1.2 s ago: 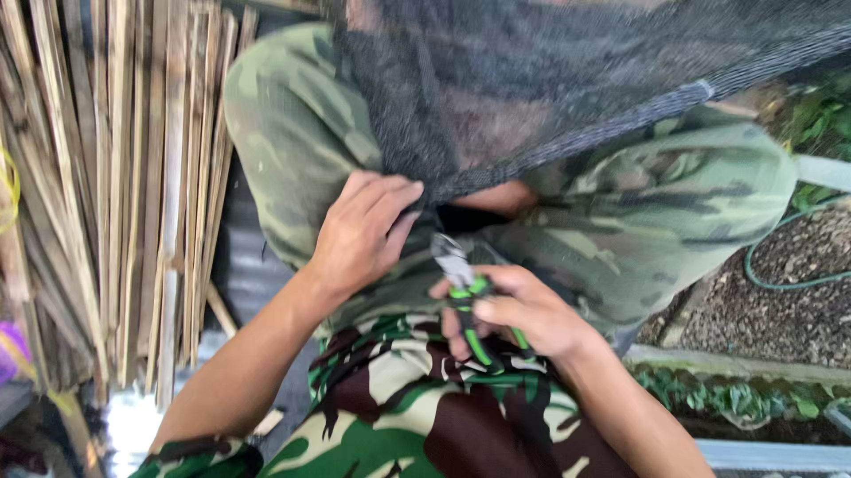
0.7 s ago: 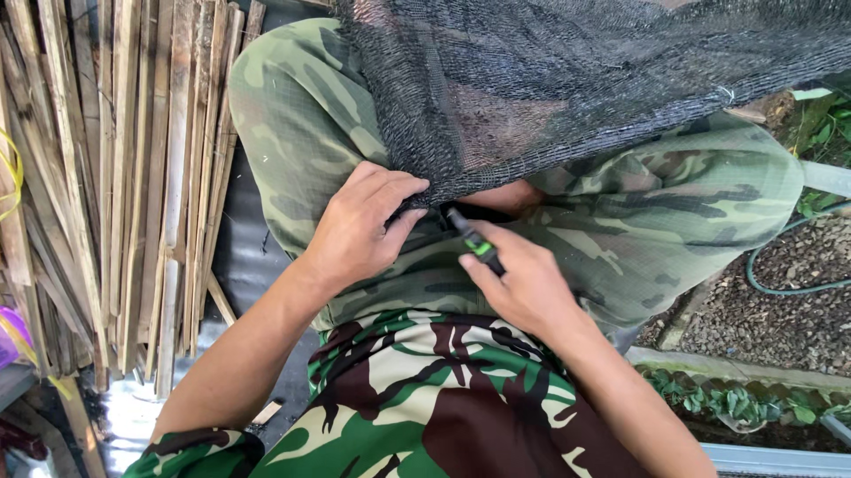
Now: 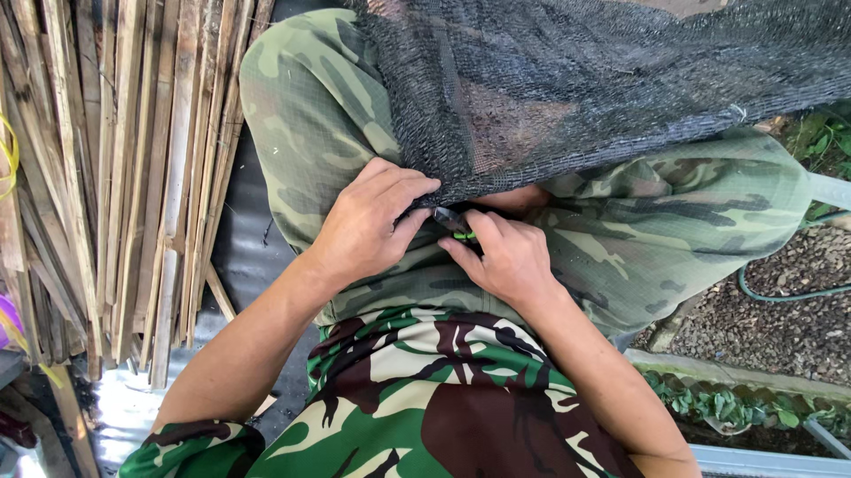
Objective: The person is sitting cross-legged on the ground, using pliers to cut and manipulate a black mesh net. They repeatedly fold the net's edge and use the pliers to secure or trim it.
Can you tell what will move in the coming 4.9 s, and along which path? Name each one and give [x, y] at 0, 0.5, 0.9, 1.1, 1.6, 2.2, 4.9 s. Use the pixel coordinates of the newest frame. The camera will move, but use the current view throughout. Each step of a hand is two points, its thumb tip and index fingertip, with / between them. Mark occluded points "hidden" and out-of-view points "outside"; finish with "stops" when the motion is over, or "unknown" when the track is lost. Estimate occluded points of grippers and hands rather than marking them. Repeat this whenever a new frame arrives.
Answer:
black mesh net: [558, 82] [558, 83] [560, 88] [557, 110] [561, 116] [566, 110] [535, 143]
green and black cutting pliers: [459, 230] [459, 231] [489, 251] [490, 252] [481, 260] [454, 235] hidden
left hand: [424, 214]/[433, 181] [422, 212]/[430, 182] [429, 217]/[432, 184] [436, 227]/[432, 193] [425, 229]/[437, 190] [419, 222]/[439, 190] [342, 209]/[339, 157]
right hand: [443, 244]/[467, 216] [439, 249]/[458, 215] [467, 268]/[486, 236] [469, 268]/[484, 235] [475, 282]/[481, 241] [452, 257]/[472, 221] [623, 269]/[637, 258]

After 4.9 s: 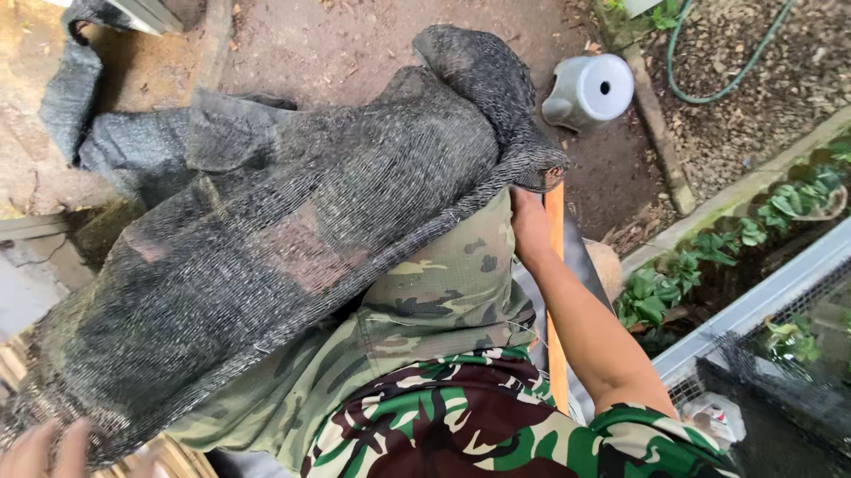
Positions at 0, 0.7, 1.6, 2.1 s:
black mesh net: [279, 232] [291, 221] [302, 218] [294, 219]
orange wooden slat: [556, 295] [550, 307] [538, 316] [513, 322]
left hand: [134, 431]/[87, 414] [415, 226]/[431, 220] [431, 235]/[443, 221] [402, 217]/[402, 190]
right hand: [505, 204]/[508, 186] [526, 235]/[529, 230] [525, 256]/[552, 244] [503, 323]/[531, 294]

